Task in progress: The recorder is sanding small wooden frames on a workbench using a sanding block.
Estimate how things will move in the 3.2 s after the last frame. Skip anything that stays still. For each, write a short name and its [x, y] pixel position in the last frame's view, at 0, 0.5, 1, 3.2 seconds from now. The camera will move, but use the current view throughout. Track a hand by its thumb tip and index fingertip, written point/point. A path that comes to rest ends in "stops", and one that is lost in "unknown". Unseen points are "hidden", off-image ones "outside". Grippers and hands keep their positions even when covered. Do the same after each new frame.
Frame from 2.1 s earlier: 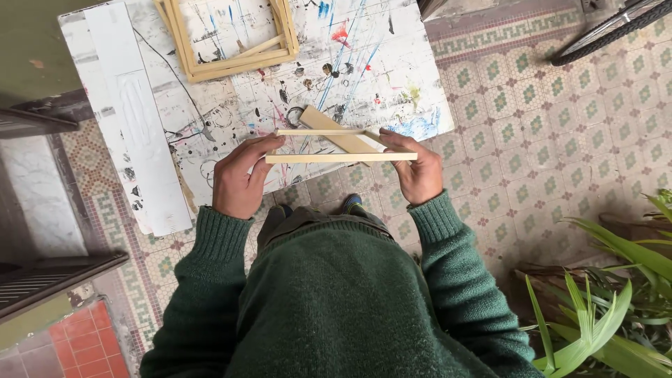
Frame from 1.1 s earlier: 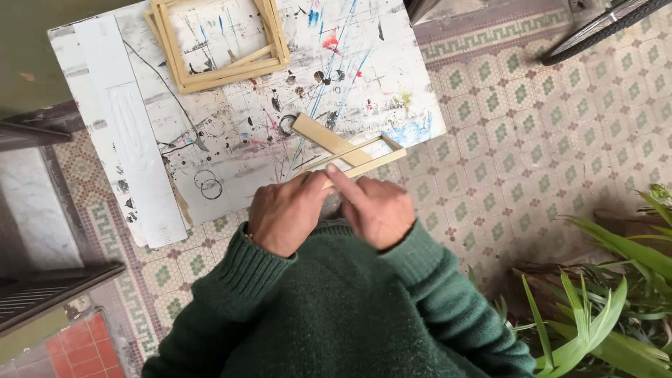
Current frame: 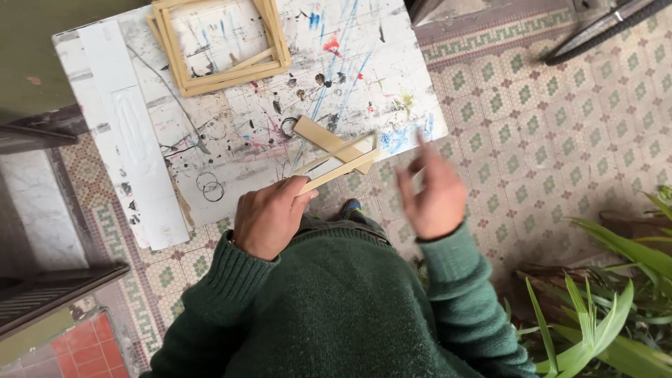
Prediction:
thin light wooden frame: [331, 166] [369, 179] [343, 184] [366, 286]
left hand: [312, 192]/[302, 186] [335, 195]/[328, 191] [264, 200]/[272, 193] [253, 283]/[231, 269]
right hand: [386, 174]/[397, 161] [352, 171]/[350, 160] [414, 166]/[414, 145] outside

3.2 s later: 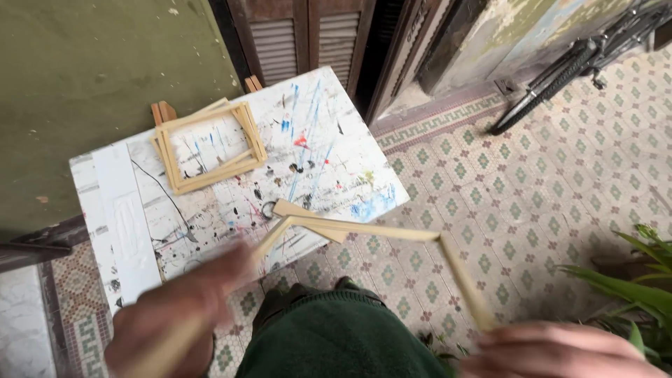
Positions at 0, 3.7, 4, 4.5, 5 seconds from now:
thin light wooden frame: [331, 310] [263, 313] [307, 297] [322, 223] [168, 271]
left hand: [237, 316]/[218, 303] [235, 335]/[243, 319] [252, 254]/[257, 234] [253, 280]/[247, 267] [158, 342]/[164, 334]
right hand: outside [454, 311]/[455, 302] [413, 245]/[405, 248] [396, 216]/[389, 210] [234, 206]/[234, 193]

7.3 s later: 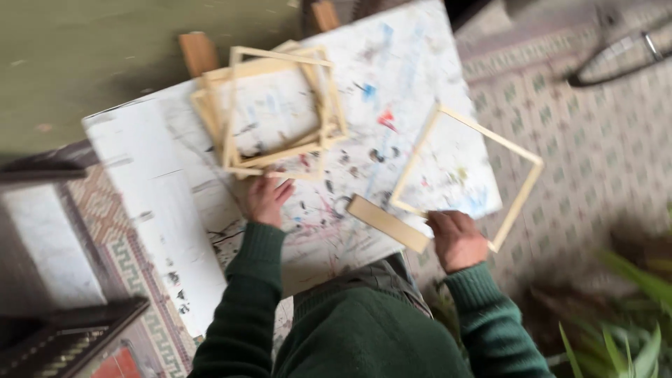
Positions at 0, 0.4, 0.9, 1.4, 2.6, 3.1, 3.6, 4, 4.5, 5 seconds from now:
thin light wooden frame: [277, 113] [264, 113] [264, 113] [264, 113] [264, 113] [264, 113] hidden hidden hidden hidden
thin light wooden frame: [466, 176] [461, 180] [460, 170] [474, 157] [499, 188] [502, 184] [500, 187] [505, 188] [495, 181] [502, 189]
long flat sanding block: [387, 224] [387, 224] [387, 224] [413, 222] [616, 221] [544, 184] [540, 195] [553, 210] [548, 198] [537, 179]
left hand: [270, 176]/[275, 172] [284, 195]/[293, 209] [358, 245]/[365, 242] [413, 263]/[414, 263] [520, 229]/[527, 220] [530, 223]/[524, 202] [528, 227]/[504, 176] [536, 228]/[509, 176] [524, 223]/[507, 170] [530, 229]/[507, 180]
right hand: [432, 220]/[434, 214] [424, 230]/[423, 220] [445, 215]/[441, 210] [427, 249]/[425, 216] [620, 233]/[628, 198] [560, 198]/[552, 166] [551, 194]/[541, 175] [566, 210]/[550, 194] [560, 200]/[551, 182] [554, 184]/[543, 167]

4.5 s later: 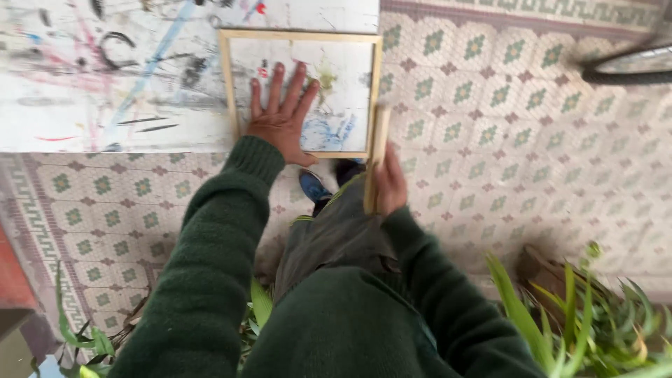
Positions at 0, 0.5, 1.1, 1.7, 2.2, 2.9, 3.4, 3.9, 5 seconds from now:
thin light wooden frame: [300, 94] [301, 109] [296, 110] [298, 112] [301, 107] [302, 109] [303, 109] [302, 109] [295, 107]
long flat sanding block: [376, 160] [372, 127] [384, 57] [371, 177] [375, 168] [387, 80] [379, 125] [372, 164] [379, 69]
left hand: [312, 167]/[313, 82] [312, 177]/[310, 98] [311, 185]/[309, 104] [308, 180]/[309, 99] [311, 183]/[311, 98] [309, 181]/[314, 101] [308, 175]/[312, 97] [309, 181]/[313, 102] [308, 178]/[309, 97]
right hand: [379, 164]/[389, 141] [376, 138]/[383, 113] [384, 77]/[392, 48] [371, 176]/[382, 152] [381, 169]/[384, 147] [389, 102]/[397, 76] [381, 145]/[391, 119] [376, 168]/[382, 146] [374, 91]/[388, 59]

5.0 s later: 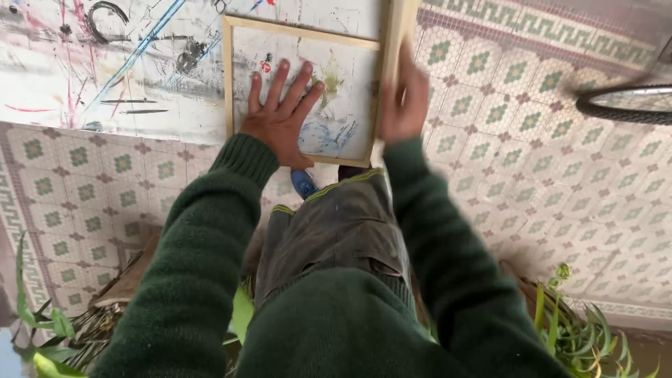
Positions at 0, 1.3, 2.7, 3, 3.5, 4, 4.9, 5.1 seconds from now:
long flat sanding block: [397, 58] [388, 164] [383, 103] [387, 197] [387, 182] [389, 168] [382, 173] [393, 86]
right hand: [389, 81]/[408, 48] [383, 176]/[387, 158] [377, 123]/[382, 98] [382, 205]/[380, 180] [381, 188]/[381, 165] [382, 177]/[386, 159] [374, 181]/[379, 159] [381, 115]/[391, 84]

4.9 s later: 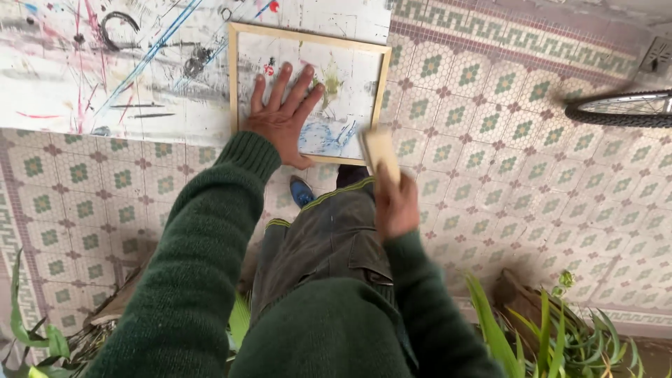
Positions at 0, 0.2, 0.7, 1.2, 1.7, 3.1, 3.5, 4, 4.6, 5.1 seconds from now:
thin light wooden frame: [307, 94] [306, 97] [315, 103] stops
long flat sanding block: [387, 174] [394, 90] [396, 111] [392, 143] [393, 160] [384, 159] [395, 110] [391, 136] [387, 183] [388, 161]
right hand: [380, 183]/[384, 161] [384, 118]/[392, 88] [387, 141]/[392, 115] [385, 161]/[389, 138] [384, 177]/[389, 153] [378, 176]/[380, 153] [387, 137]/[393, 110] [384, 151]/[390, 127] [384, 188]/[387, 165] [382, 175]/[386, 152]

